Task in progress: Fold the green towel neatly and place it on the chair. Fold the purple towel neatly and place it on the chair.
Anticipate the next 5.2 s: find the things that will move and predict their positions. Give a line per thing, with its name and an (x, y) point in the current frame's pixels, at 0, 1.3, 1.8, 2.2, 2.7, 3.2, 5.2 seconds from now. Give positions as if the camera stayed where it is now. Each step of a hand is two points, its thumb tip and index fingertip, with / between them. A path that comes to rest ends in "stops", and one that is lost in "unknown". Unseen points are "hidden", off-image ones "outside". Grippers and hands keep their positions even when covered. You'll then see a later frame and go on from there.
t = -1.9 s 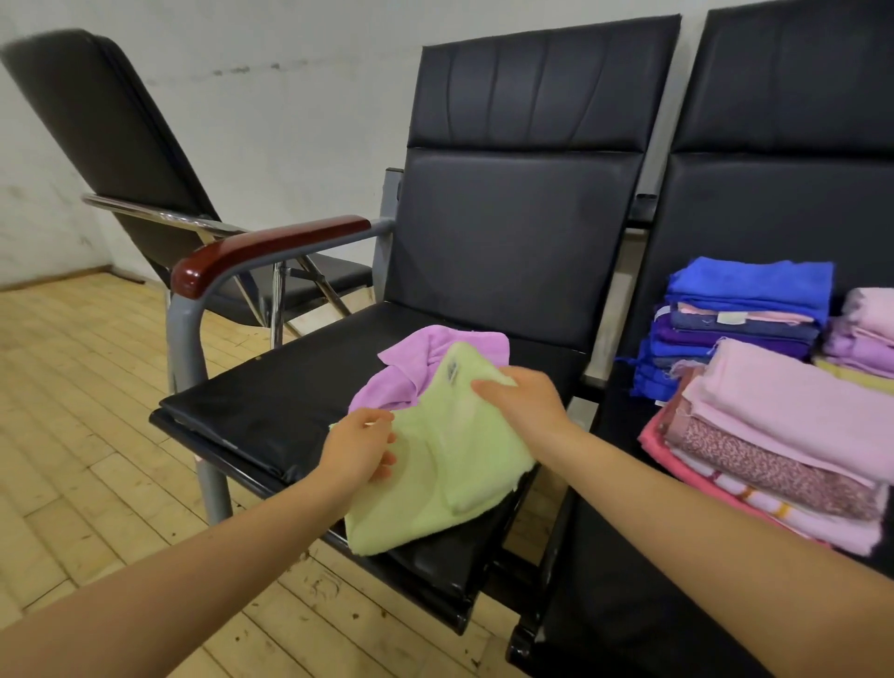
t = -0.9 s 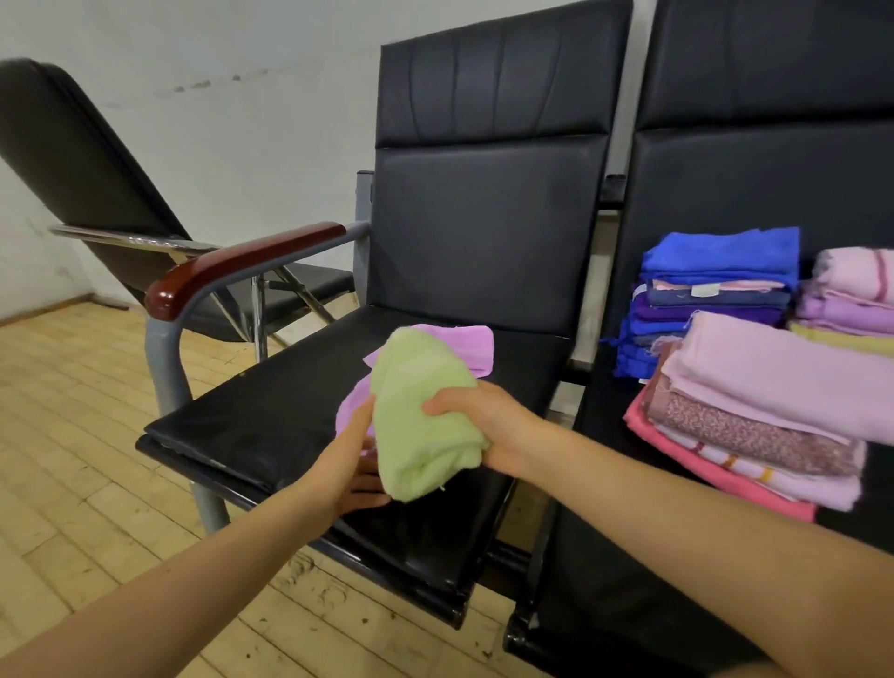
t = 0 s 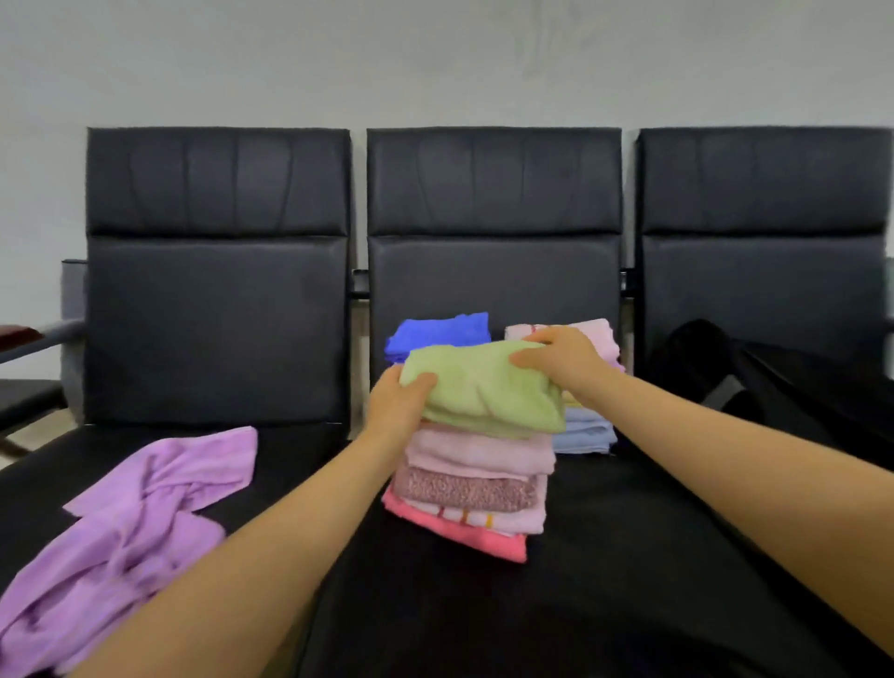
light green towel: (483, 386) (509, 394) stops
purple towel: (133, 531) (133, 531) (68, 562) (27, 559) outside outside outside
left hand: (429, 374)/(426, 378) (42, 551)/(58, 543) (31, 643)/outside unknown
right hand: (510, 359)/(515, 353) (221, 505)/(232, 528) (193, 567)/(205, 567) (218, 442)/(212, 439) (147, 580)/(177, 607) (111, 585)/(129, 597) (276, 456)/(268, 462)

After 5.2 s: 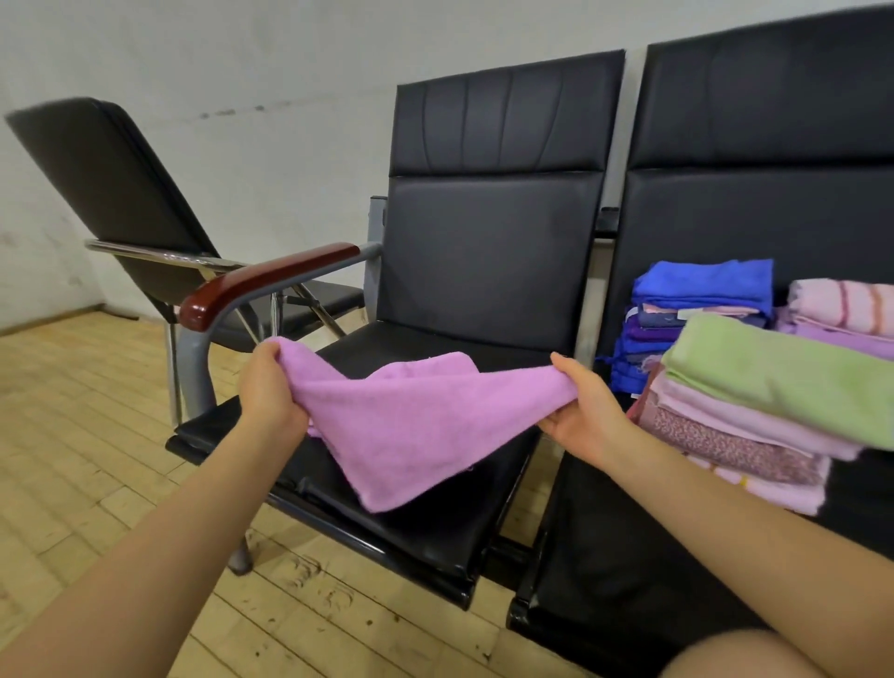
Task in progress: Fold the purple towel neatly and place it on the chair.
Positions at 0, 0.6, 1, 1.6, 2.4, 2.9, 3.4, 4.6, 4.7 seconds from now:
purple towel: (412, 422) (406, 481) (402, 481) (402, 459) (410, 479) (395, 474) (387, 438) (393, 426) (393, 421)
left hand: (309, 384)/(303, 402) (316, 440)/(315, 451) (337, 402)/(319, 417) (318, 346)/(312, 349) (403, 412)/(408, 417) (380, 527)/(373, 500) (425, 481)/(397, 488) (376, 423)/(368, 440) (372, 417)/(364, 440)
right hand: (546, 362)/(537, 366) (480, 442)/(481, 442) (450, 391)/(470, 395) (467, 361)/(477, 363) (466, 411)/(466, 416) (451, 527)/(460, 510) (452, 497)/(457, 488) (472, 404)/(479, 417) (448, 417)/(455, 431)

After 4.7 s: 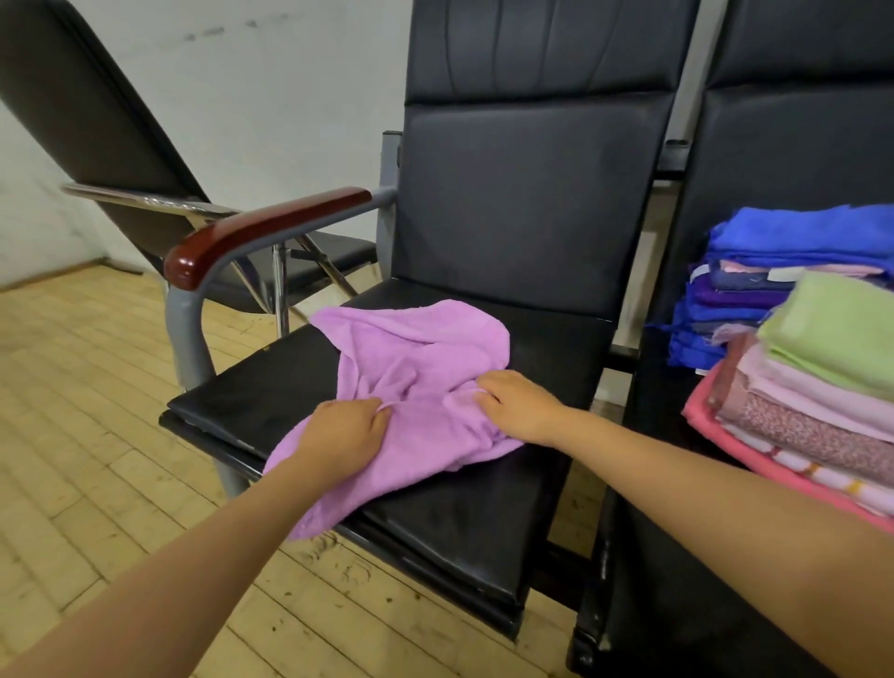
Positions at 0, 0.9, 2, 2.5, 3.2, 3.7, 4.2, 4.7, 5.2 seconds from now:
purple towel: (416, 398) (406, 425) (434, 449) (436, 458) (410, 429) (412, 447) (411, 442) (424, 366) (546, 208)
left hand: (393, 396)/(383, 419) (368, 401)/(354, 431) (366, 403)/(368, 428) (365, 404)/(365, 430) (308, 355)/(315, 356) (348, 374)/(344, 378) (347, 396)/(337, 393) (329, 234)/(332, 242) outside
right hand: (481, 395)/(490, 412) (475, 403)/(486, 419) (484, 351)/(482, 350) (485, 376)/(518, 388) (533, 325)/(536, 334) (516, 364)/(518, 344) (515, 352)/(541, 363) (585, 184)/(592, 209) outside

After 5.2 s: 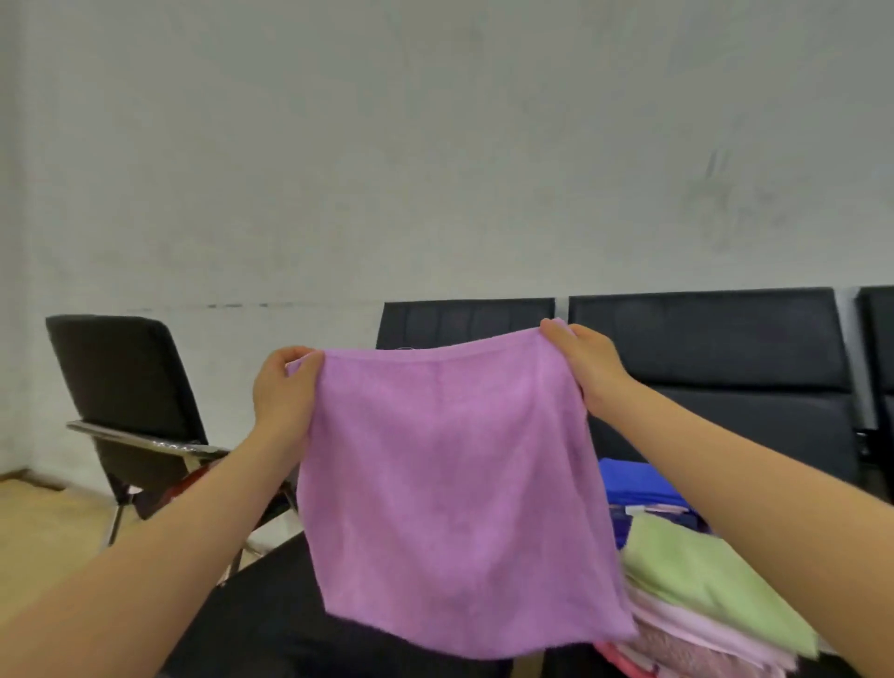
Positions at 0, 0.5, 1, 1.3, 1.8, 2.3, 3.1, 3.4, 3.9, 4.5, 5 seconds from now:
purple towel: (454, 492) (386, 633) outside outside (345, 644) (354, 645) (367, 638) (365, 629) outside (362, 649) (378, 655)
left hand: (314, 353)/(315, 350) (291, 474)/(292, 469) (274, 562)/(272, 550) (263, 570)/(248, 549) outside outside outside (244, 646)/(262, 644) (254, 659)/(261, 676) (264, 582)/(265, 579) (307, 640)/(297, 628)
right hand: (544, 321)/(542, 349) (477, 476)/(494, 479) (437, 541)/(435, 528) (442, 551)/(453, 531) outside outside (487, 649)/(495, 669) (492, 606)/(495, 629) (492, 609)/(483, 621) (459, 555)/(455, 565) (456, 621)/(491, 600)

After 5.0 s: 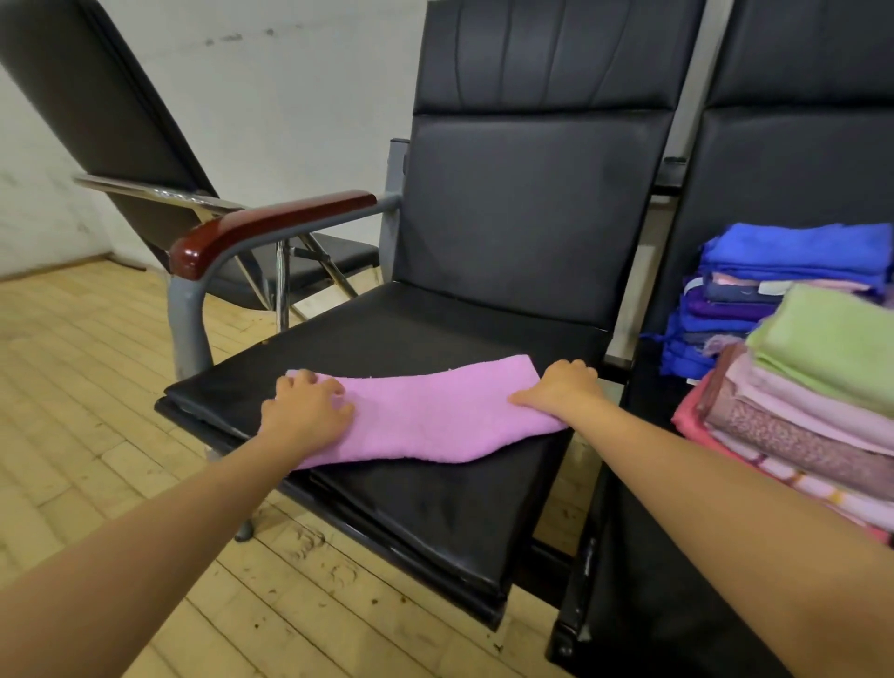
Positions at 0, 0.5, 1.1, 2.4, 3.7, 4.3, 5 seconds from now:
purple towel: (426, 414) (443, 428) (404, 444) (399, 441) (433, 416) (588, 367) outside
left hand: (349, 395)/(341, 384) (379, 442)/(380, 429) (364, 434)/(375, 422) (362, 402)/(368, 428) (394, 364)/(417, 407) (536, 307)/(554, 313) (838, 257)/(797, 224)
right hand: (511, 392)/(552, 376) (544, 376)/(556, 383) (400, 395)/(400, 413) (408, 420)/(446, 442) (433, 399)/(426, 397) (681, 372)/(654, 408) outside

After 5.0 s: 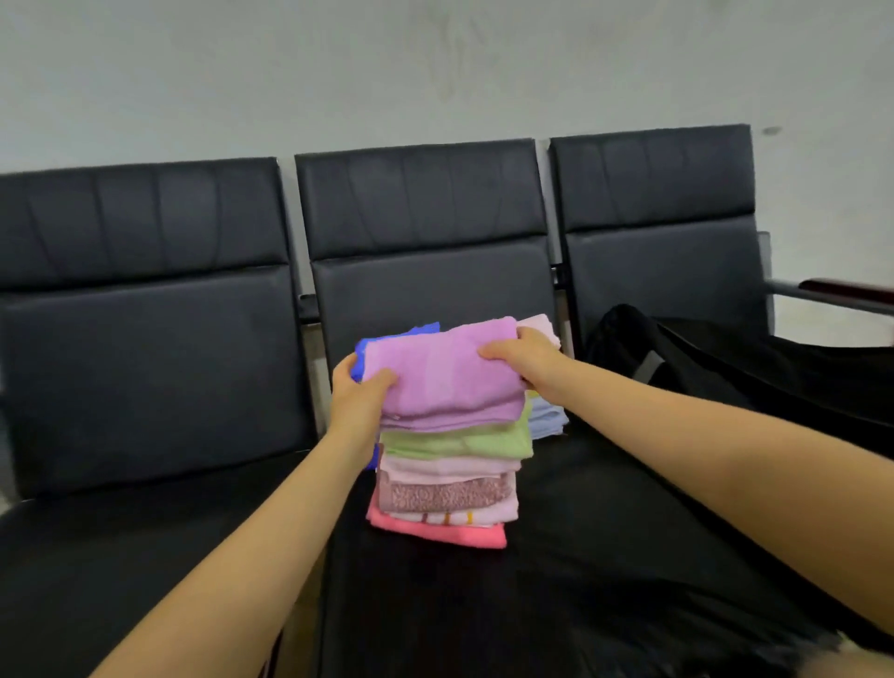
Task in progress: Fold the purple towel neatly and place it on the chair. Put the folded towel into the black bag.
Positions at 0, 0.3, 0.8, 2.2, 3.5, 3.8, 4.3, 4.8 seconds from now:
light green towel: (458, 442) (486, 449) (472, 436) (507, 335) (711, 400) (694, 412) (727, 399) (727, 399)
purple towel: (443, 375) (463, 401) (443, 398) (488, 273) (680, 367) (674, 374) (696, 358) (711, 362)
pale pink folded towel: (447, 467) (448, 470) (443, 469) (488, 373) (691, 421) (676, 425) (705, 410) (705, 410)
left hand: (391, 377)/(367, 357) (439, 380)/(400, 396) (404, 407)/(405, 424) (418, 339)/(466, 354) (673, 373)/(660, 389) (661, 379)/(633, 393) (651, 326)/(632, 328) (432, 414)/(403, 415)
right hand: (480, 349)/(490, 342) (484, 393)/(500, 419) (465, 378)/(462, 398) (537, 274)/(526, 288) (699, 364)/(695, 375) (704, 373)/(713, 382) (702, 323)/(709, 324) (495, 409)/(513, 422)

